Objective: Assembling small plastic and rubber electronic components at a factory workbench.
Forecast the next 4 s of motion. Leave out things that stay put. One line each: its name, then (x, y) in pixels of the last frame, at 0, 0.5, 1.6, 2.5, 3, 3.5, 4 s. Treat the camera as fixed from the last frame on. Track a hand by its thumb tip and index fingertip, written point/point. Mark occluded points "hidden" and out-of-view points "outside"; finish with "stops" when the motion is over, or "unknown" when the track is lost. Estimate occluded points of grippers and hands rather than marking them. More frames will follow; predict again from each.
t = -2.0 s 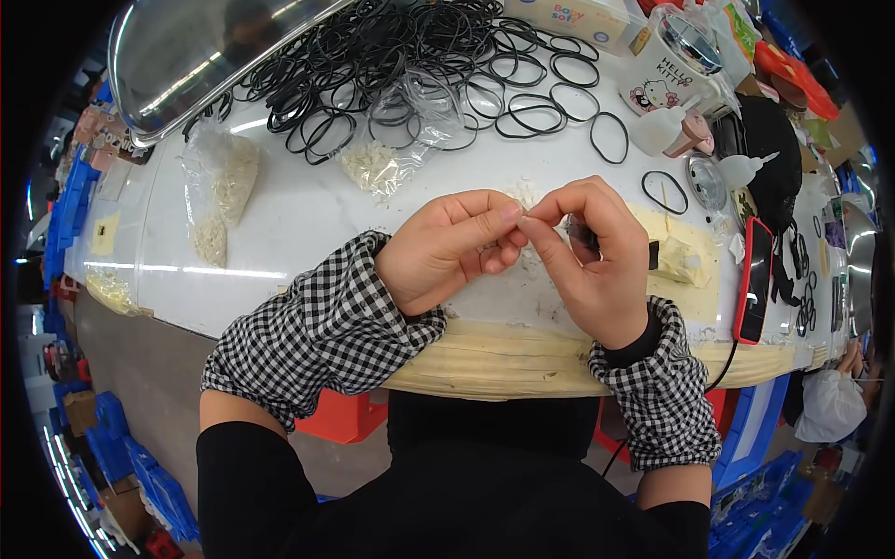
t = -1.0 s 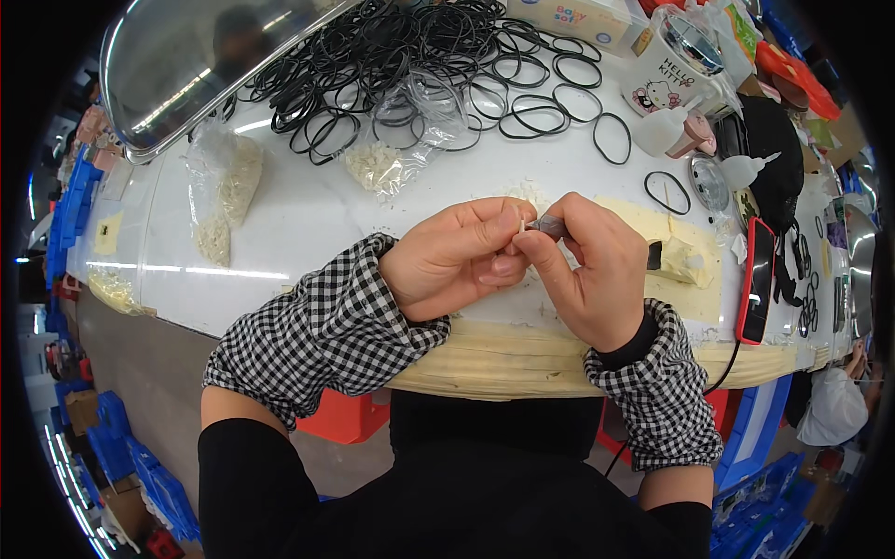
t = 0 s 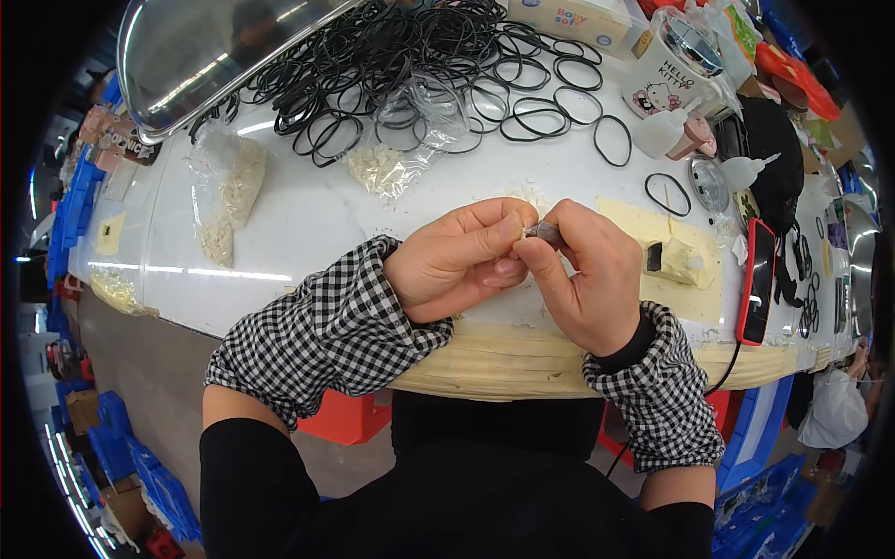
small gray trimming knife: (548, 233) (548, 235) (526, 246) (584, 226) (562, 214) (547, 227) (546, 228)
handful of small translucent plastic parts: hidden hidden (457, 200) (480, 227) (495, 244) hidden hidden
left hand: (513, 210)/(516, 241) (506, 217)/(532, 234) (459, 166)/(477, 163) (513, 204)/(529, 219) (506, 194)/(531, 221) (505, 202)/(527, 229) (507, 208)/(528, 233)
right hand: (513, 244)/(553, 246) (512, 247)/(552, 250) (521, 259)/(531, 245) (532, 226)/(545, 219) (524, 235)/(551, 228) (517, 237)/(553, 245) (516, 240)/(552, 245)

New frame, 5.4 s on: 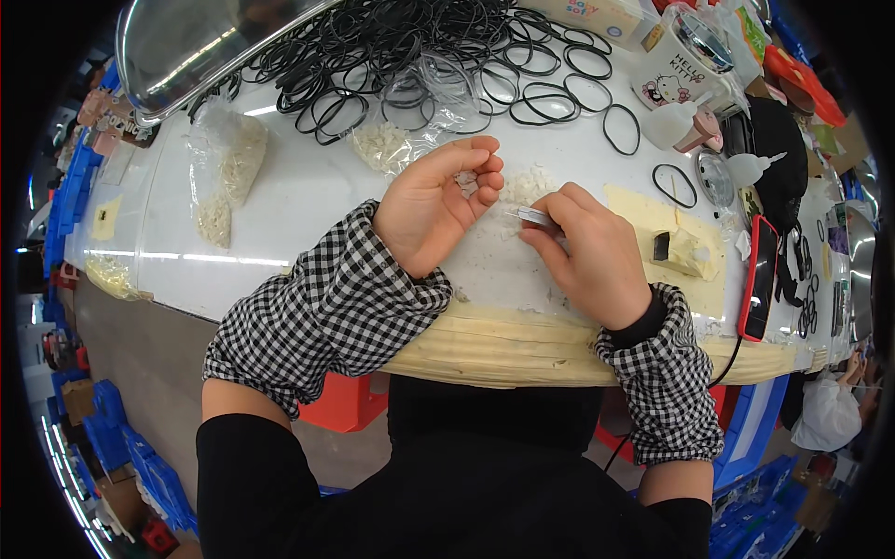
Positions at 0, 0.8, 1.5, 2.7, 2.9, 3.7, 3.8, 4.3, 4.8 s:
small gray trimming knife: (537, 218) (605, 216) (599, 226) (558, 211) (556, 213) (558, 214) (579, 205) (532, 222) (585, 201)
handful of small translucent plastic parts: (467, 180) (483, 206) (499, 233) hidden hidden hidden (503, 209) (464, 176) hidden
tiny white plastic part: hidden (544, 200) (545, 202) (537, 209) (537, 210) (538, 209) (526, 174) hidden hidden
left hand: (479, 152)/(492, 145) (526, 189)/(542, 214) (523, 183)/(540, 209) (522, 194)/(537, 208) (521, 195)/(536, 209) (519, 188)/(532, 206) (508, 166)/(520, 180) (470, 143)/(480, 142) (524, 192)/(549, 194)
right hand: (535, 233)/(546, 224) (550, 210)/(560, 195) (559, 223)/(560, 195) (528, 222)/(563, 227) (526, 226)/(561, 230) (530, 222)/(565, 230) (540, 215)/(572, 225) (525, 233)/(537, 223) (558, 201)/(564, 191)

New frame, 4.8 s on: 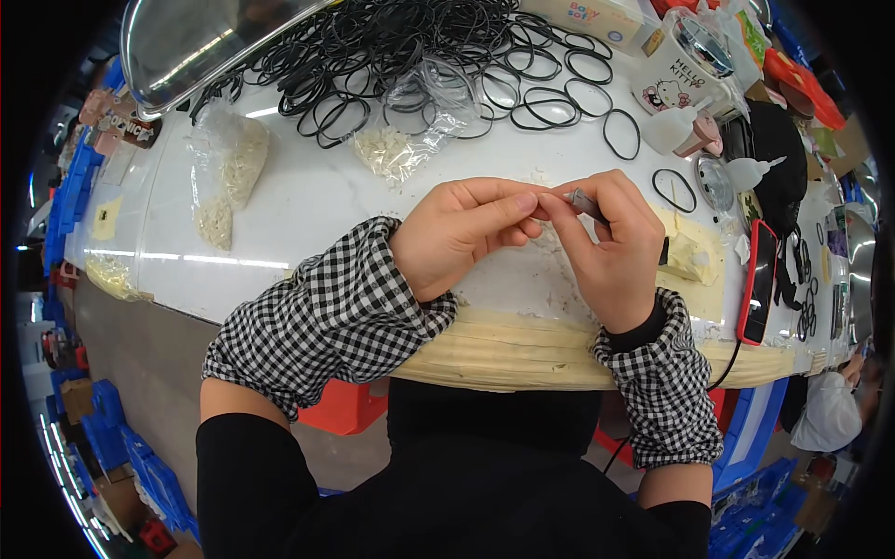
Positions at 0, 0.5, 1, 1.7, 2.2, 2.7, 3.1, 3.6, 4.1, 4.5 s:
small gray trimming knife: (586, 205) (583, 213) (593, 214) (562, 211) (562, 213) (563, 216) (562, 219) (560, 205) (532, 221) (536, 224)
tiny white plastic part: (541, 194) (539, 195) (537, 197) (539, 205) (539, 209) (541, 213) (541, 214) hidden hidden hidden
left hand: (526, 197)/(550, 199) (525, 194)/(543, 198) (526, 185)/(535, 204) (523, 188)/(545, 213) (521, 187)/(540, 217) (525, 188)/(535, 221) (523, 193)/(540, 228) (469, 144)/(478, 143) stops
right hand: (559, 206)/(565, 196) (560, 216)/(557, 189) (546, 214)/(560, 203) (530, 218)/(563, 226) (529, 222)/(566, 231) (531, 223)/(564, 230) (530, 227)/(563, 234) (540, 220)/(559, 212) (525, 236)/(544, 224) (531, 232)/(550, 220)

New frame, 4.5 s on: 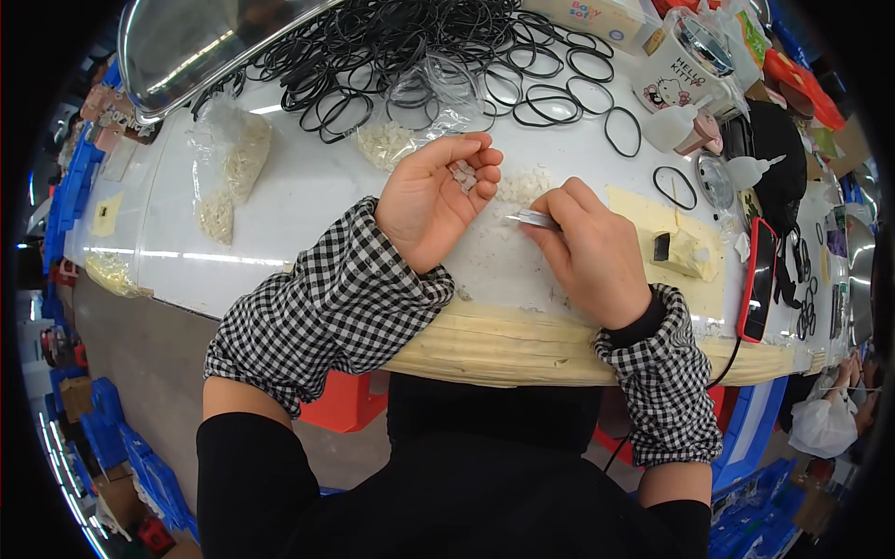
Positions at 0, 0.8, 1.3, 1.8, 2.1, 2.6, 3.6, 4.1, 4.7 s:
small gray trimming knife: (537, 219) (549, 205) (589, 206) (588, 229) (570, 194) (561, 205) (563, 207) (563, 211) (597, 185)
handful of small translucent plastic parts: (463, 173) (469, 183) hidden hidden hidden hidden hidden hidden (479, 186)
left hand: (469, 140)/(483, 143) (484, 145)/(500, 152) (530, 187)/(537, 206) (526, 180)/(546, 203) (523, 175)/(541, 201) (530, 189)/(545, 216) (528, 191)/(543, 219) (528, 191)/(541, 220) (481, 156)/(495, 152)
right hand: (532, 228)/(551, 216) (544, 214)/(552, 206) (556, 203)/(558, 192) (570, 215)/(553, 181) (538, 211)/(567, 203) (533, 213)/(569, 221) (534, 217)/(568, 222) (533, 219)/(568, 226) (574, 194)/(590, 190)

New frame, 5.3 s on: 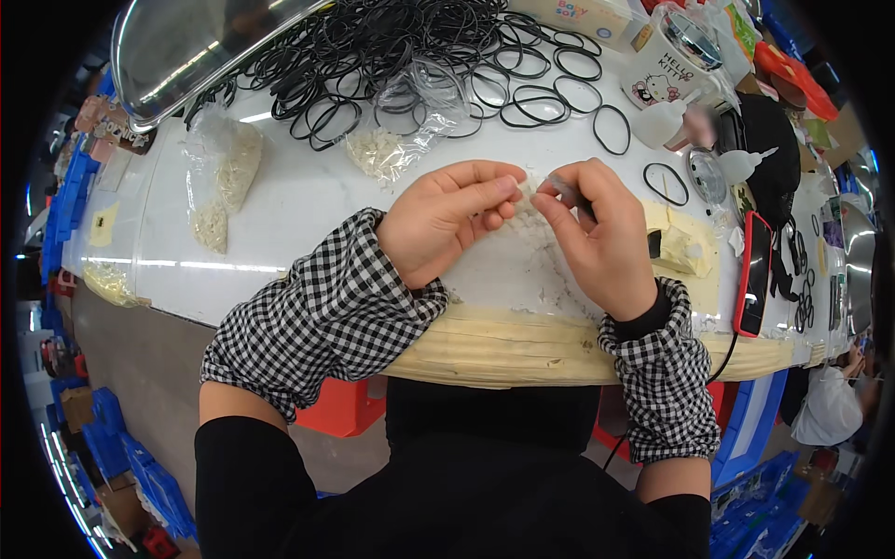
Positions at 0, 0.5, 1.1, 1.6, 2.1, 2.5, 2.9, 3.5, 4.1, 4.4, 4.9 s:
small gray trimming knife: (569, 193) (596, 210) (581, 209) (577, 217) (561, 199) (548, 213) (548, 216) (549, 217) (552, 224) (582, 191) (524, 215)
handful of small translucent plastic parts: (480, 208) (494, 228) (494, 233) hidden hidden hidden hidden hidden hidden (471, 195) (458, 187)
tiny white plastic part: (534, 194) (529, 202) (532, 202) (533, 207) (526, 198) (528, 211) (527, 211) (527, 211) (529, 215) (498, 172) hidden
left hand: (501, 177)/(517, 180) (514, 186)/(525, 210) (516, 189)/(527, 213) (518, 193)/(535, 213) (514, 190)/(530, 216) (515, 200)/(541, 222) (519, 201)/(527, 227) (514, 202)/(530, 227) (514, 200)/(529, 228) (480, 164)/(492, 167) (460, 162)/(475, 150)
right hand: (543, 204)/(556, 195) (536, 210)/(547, 198) (538, 209)/(553, 201) (538, 215)/(553, 203) (527, 222)/(559, 213) (518, 226)/(556, 224) (517, 230)/(551, 226) (519, 229)/(557, 226) (517, 235)/(555, 232) (541, 209)/(571, 207) (523, 232)/(536, 220)

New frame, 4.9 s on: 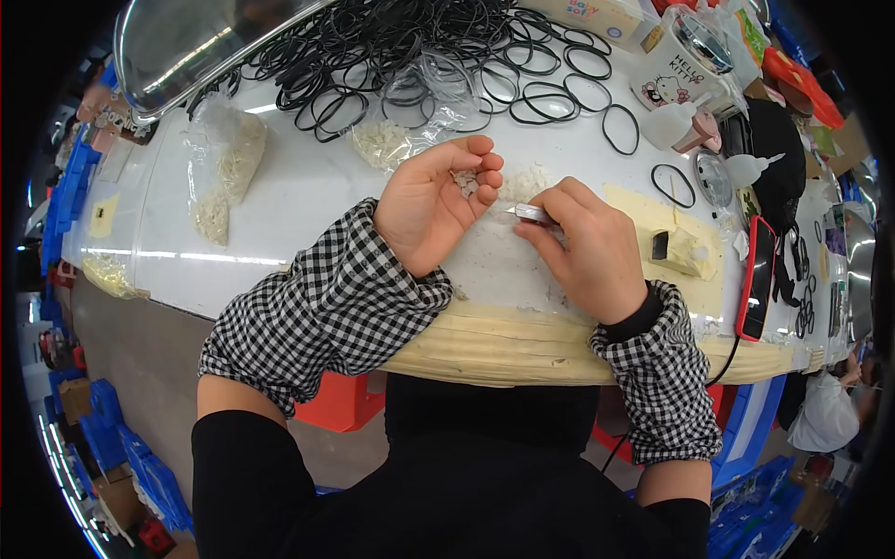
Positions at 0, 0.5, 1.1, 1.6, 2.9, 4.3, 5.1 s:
small gray trimming knife: (531, 212) (605, 197) (565, 198) (556, 205) (528, 204) (558, 195) (555, 203)
handful of small translucent plastic parts: (466, 182) (480, 200) (502, 229) hidden (460, 176) hidden hidden
left hand: (468, 156)/(484, 145) (525, 190)/(545, 203) (521, 178)/(535, 206) (519, 188)/(538, 200) (461, 148)/(478, 139) (519, 174)/(533, 208) (520, 185)/(541, 211)
right hand: (530, 229)/(544, 218) (549, 200)/(564, 194) (532, 213)/(567, 211) (526, 215)/(563, 225) (522, 218)/(536, 210) (527, 206)/(562, 208) (526, 211)/(564, 214)

